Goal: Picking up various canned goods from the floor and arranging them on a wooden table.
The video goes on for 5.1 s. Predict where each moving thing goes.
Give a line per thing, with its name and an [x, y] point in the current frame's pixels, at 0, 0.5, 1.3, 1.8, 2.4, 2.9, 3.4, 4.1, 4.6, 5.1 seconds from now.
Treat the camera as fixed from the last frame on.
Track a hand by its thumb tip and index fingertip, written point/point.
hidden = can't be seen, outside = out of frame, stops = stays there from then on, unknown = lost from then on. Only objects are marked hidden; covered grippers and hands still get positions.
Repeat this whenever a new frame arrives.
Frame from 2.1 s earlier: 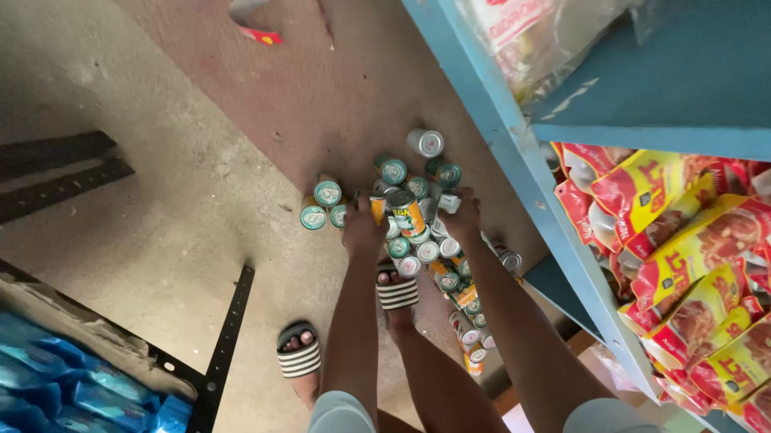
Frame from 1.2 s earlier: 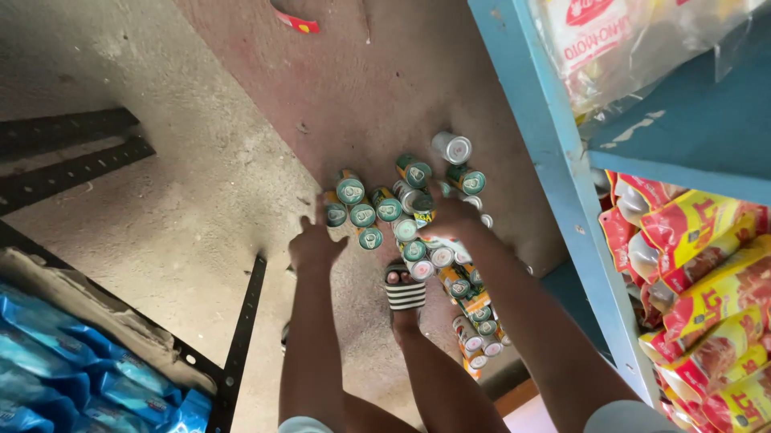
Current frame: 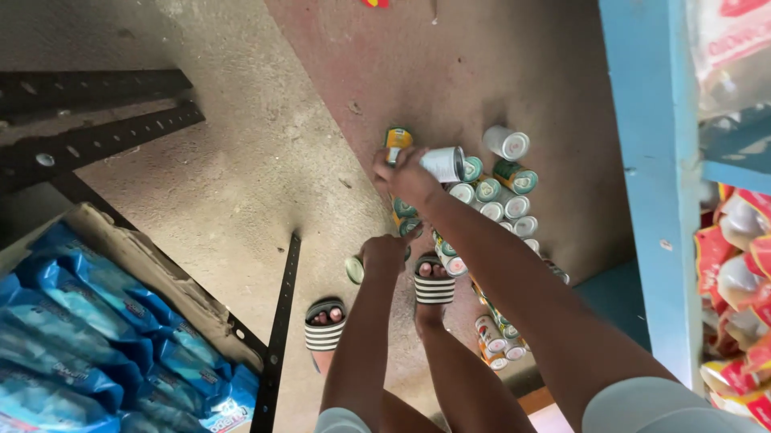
green and yellow pull-tab can: [355, 269] [368, 250] [346, 268] [405, 366] outside hidden hidden hidden hidden hidden
green pull-tab can: [410, 226] [402, 234] [391, 247] [433, 329] outside outside outside hidden hidden hidden
white can with silver lid: [442, 165] [438, 170] hidden hidden hidden hidden outside outside outside outside
green Mega sardine can: [398, 143] [400, 153] [419, 180] [595, 341] outside hidden outside outside stops
green Mega sardine can: hidden hidden [445, 156] [626, 365] outside outside outside outside outside outside
left hand: [399, 259]/[416, 229] [405, 238]/[410, 240] [387, 257]/[408, 243] [441, 338]/[436, 302] unknown
right hand: [392, 170]/[383, 165] [398, 183]/[387, 186] [435, 204]/[426, 162] [562, 362]/[584, 310] outside unknown

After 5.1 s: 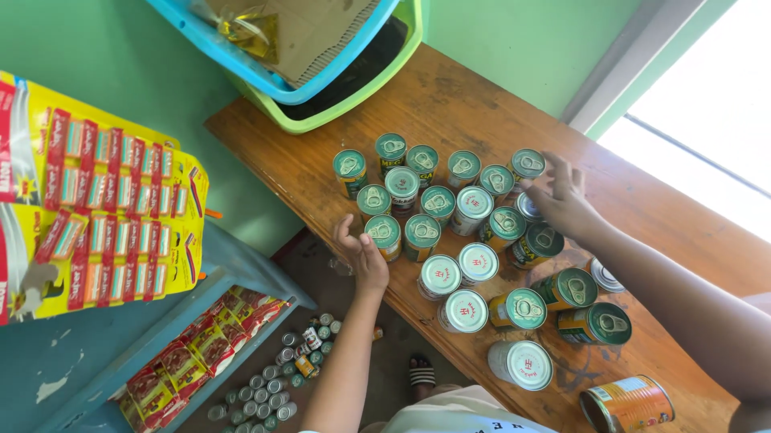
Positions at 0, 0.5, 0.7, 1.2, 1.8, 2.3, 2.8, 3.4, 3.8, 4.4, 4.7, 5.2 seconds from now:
green and yellow can with red picture: hidden hidden hidden hidden hidden hidden hidden hidden [292, 421] outside outside outside
left hand: [362, 237]/[352, 217] [335, 347]/[328, 338] [340, 426]/[328, 422] outside outside [293, 431]/[263, 427] [290, 424]/[265, 419] outside/[278, 419] outside/[282, 424] outside outside outside
right hand: [519, 181]/[542, 152] [459, 281]/[443, 234] [378, 409]/[324, 388] outside [313, 410]/[295, 401] [297, 417]/[276, 406] [295, 413]/[274, 418] [295, 411]/[279, 421] [288, 420]/[272, 412] outside outside outside

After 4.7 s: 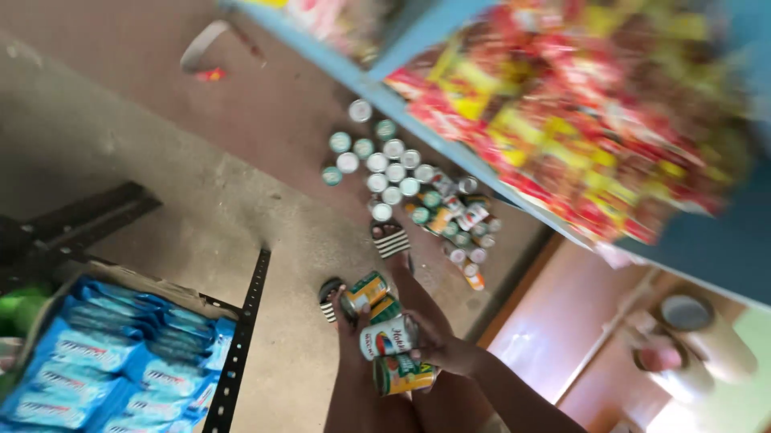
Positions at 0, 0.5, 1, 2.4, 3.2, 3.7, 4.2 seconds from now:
green and yellow pull-tab can: [364, 293] [439, 361] outside outside outside outside hidden
green and yellow pull-tab can: [383, 312] [463, 420] outside hidden outside outside hidden
white Hokkaido mackerel can: [388, 338] outside hidden outside outside outside hidden
green and yellow can with red picture: [405, 373] outside hidden hidden outside outside hidden
left hand: [367, 309]/[347, 289] [476, 417]/[448, 367] outside unknown
right hand: [418, 356]/[409, 313] outside outside outside outside outside unknown

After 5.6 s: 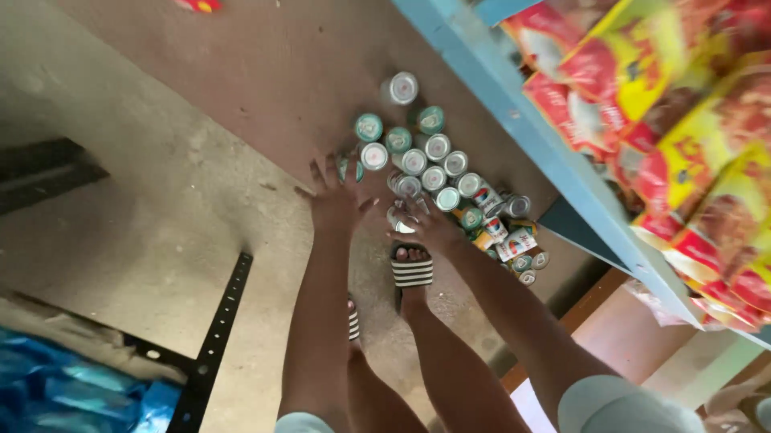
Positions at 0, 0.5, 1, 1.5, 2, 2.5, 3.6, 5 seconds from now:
green and yellow pull-tab can: [349, 170] [346, 157] [338, 168] [331, 178] [325, 187] [325, 207] outside hidden
white can with silver lid: [373, 155] [386, 159] [367, 185] [371, 187] [374, 181] [381, 200] outside hidden
green and yellow pull-tab can: [367, 126] [367, 126] [367, 126] [367, 126] [368, 141] [374, 163] hidden hidden
white can with silver lid: [402, 219] [391, 223] [392, 224] [391, 230] [403, 263] [423, 269] hidden outside
red and white labelled can: [405, 185] [405, 185] [405, 185] [405, 185] [390, 204] [405, 210] hidden outside
white can with silver lid: hidden hidden hidden hidden [385, 235] [402, 244] hidden hidden
left hand: [370, 202]/[351, 155] [382, 166]/[400, 156] [366, 196]/[370, 172] [366, 206]/[370, 168] [381, 163]/[374, 141] [371, 176]/[373, 171] outside unknown
right hand: [405, 218]/[381, 229] [396, 224]/[375, 235] [403, 224]/[390, 236] [397, 243]/[398, 215] [389, 252]/[384, 224] [408, 253]/[395, 228] unknown

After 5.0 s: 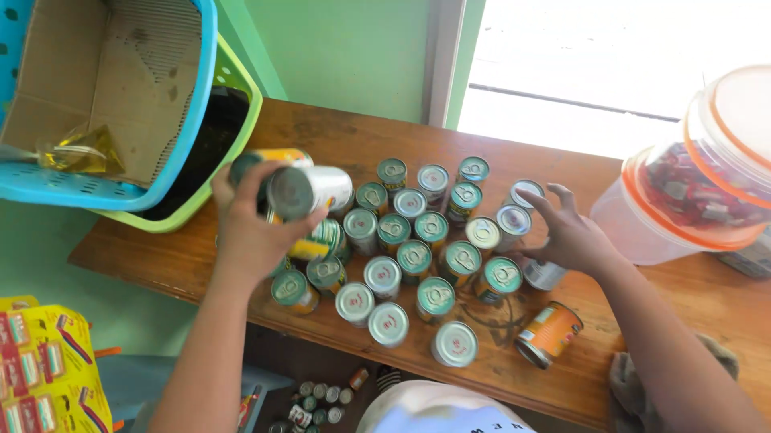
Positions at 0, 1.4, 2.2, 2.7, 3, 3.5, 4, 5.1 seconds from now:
white can with silver lid: [310, 191] [354, 153] [354, 153] hidden hidden hidden hidden hidden
green and yellow pull-tab can: [267, 166] [355, 151] [355, 106] stops
white can with silver lid: [545, 272] [558, 249] [552, 233] stops
white can with barcode: hidden hidden hidden hidden [370, 325] [370, 325] [370, 325] [367, 343]
left hand: [325, 214]/[279, 159] [357, 157]/[353, 135] [276, 338]/[269, 344] outside outside outside outside [350, 422]/[354, 419]
right hand: [523, 254]/[520, 191] [536, 232]/[551, 204] [556, 344]/[543, 335] outside outside [362, 409]/[349, 376] [362, 380]/[334, 379] [358, 387]/[346, 379]

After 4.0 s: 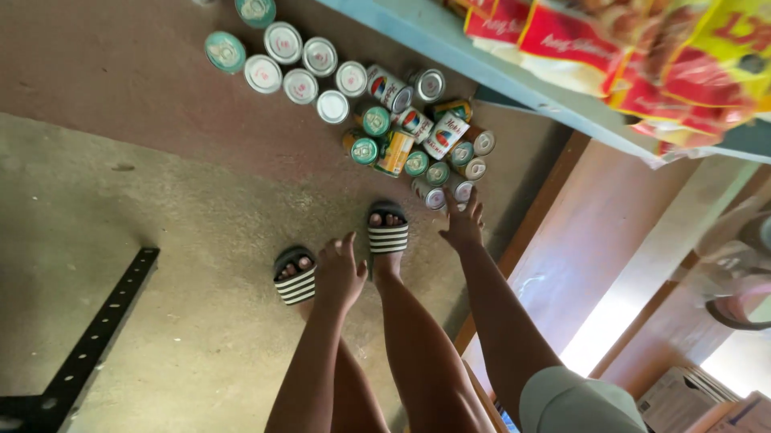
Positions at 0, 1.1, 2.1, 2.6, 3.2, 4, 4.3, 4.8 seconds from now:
white can with barcode: [463, 192] [452, 197] [339, 286] [355, 286] [357, 295] [367, 367] [336, 412] [610, 385]
yellow labelled can: hidden [436, 216] [371, 283] [357, 300] [343, 318] hidden hidden hidden
green and yellow sardine can: [437, 173] [437, 173] [437, 173] [443, 154] [434, 181] outside hidden hidden
small red and white can: [429, 194] [429, 194] [429, 194] [427, 167] [431, 200] outside hidden hidden
left hand: [363, 263]/[351, 234] [386, 232]/[381, 228] [327, 264]/[352, 258] [368, 264]/[345, 256] [372, 280]/[347, 271] outside/[375, 407] outside unknown
right hand: [441, 233]/[445, 186] [427, 226]/[444, 207] [410, 222]/[431, 208] [424, 174]/[443, 141] [439, 194]/[448, 174] [551, 387]/[550, 348] outside unknown

